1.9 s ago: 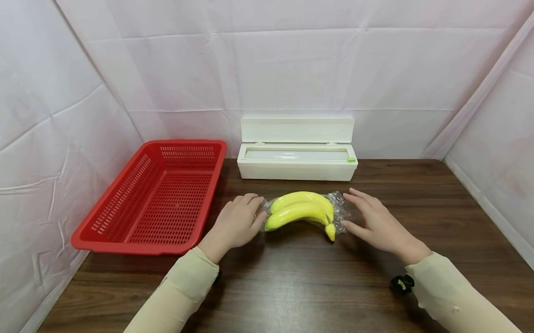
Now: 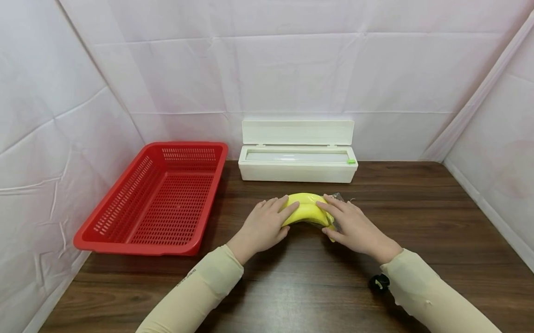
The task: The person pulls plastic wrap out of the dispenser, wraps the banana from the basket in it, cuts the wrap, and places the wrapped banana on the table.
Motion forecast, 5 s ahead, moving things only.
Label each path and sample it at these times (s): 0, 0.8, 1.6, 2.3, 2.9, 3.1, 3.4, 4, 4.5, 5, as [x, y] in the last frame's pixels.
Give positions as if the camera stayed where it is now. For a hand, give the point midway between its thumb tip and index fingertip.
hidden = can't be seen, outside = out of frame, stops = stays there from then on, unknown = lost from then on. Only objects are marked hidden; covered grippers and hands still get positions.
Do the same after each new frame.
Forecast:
yellow banana bunch in clear plastic wrap: [304, 209] [303, 209] [301, 209] [299, 207] [297, 205] [295, 205] [293, 202] [291, 197] stops
left hand: [295, 213] [293, 210] [290, 205] [293, 204] [298, 204] [300, 207] [300, 206] [298, 201] stops
right hand: [321, 215] [317, 211] [315, 205] [312, 200] [311, 197] [311, 196] [310, 191] [315, 181] [320, 178] [331, 174]

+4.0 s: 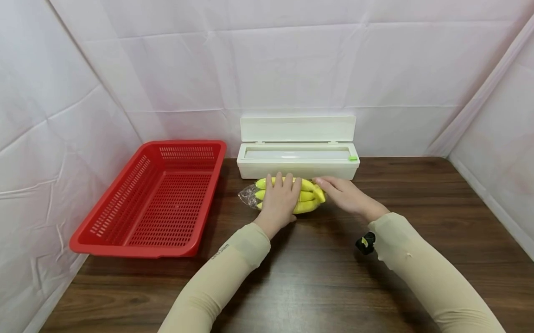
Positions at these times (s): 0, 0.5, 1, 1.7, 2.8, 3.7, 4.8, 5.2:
right hand: [316, 178] [322, 176] [332, 171] [331, 184] [324, 187] [320, 188] [320, 181] [319, 182]

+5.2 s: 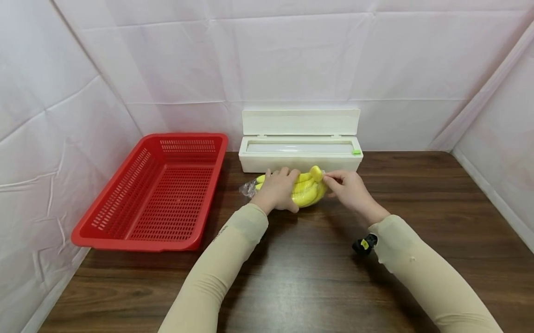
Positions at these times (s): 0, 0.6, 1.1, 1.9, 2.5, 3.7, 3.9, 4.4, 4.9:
right hand: [322, 177] [322, 174] [318, 182] [316, 172] [317, 172] [307, 158] stops

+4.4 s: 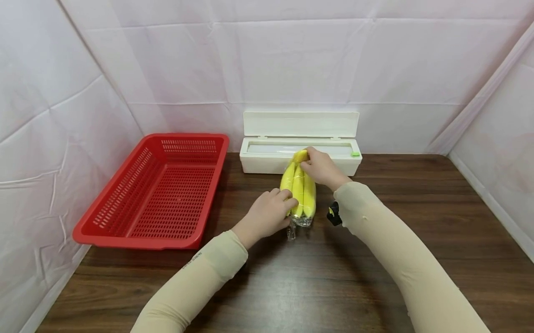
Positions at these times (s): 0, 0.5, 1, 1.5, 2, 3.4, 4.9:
left hand: [294, 209] [284, 202] [289, 209] [294, 207] [302, 213] [305, 219] [304, 214]

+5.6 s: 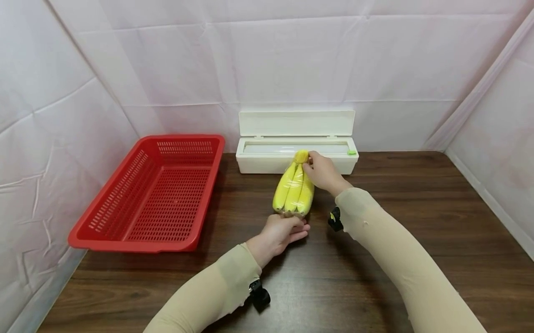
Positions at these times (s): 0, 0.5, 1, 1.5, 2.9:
left hand: [303, 216] [301, 214] [300, 209] [290, 207] [289, 199]

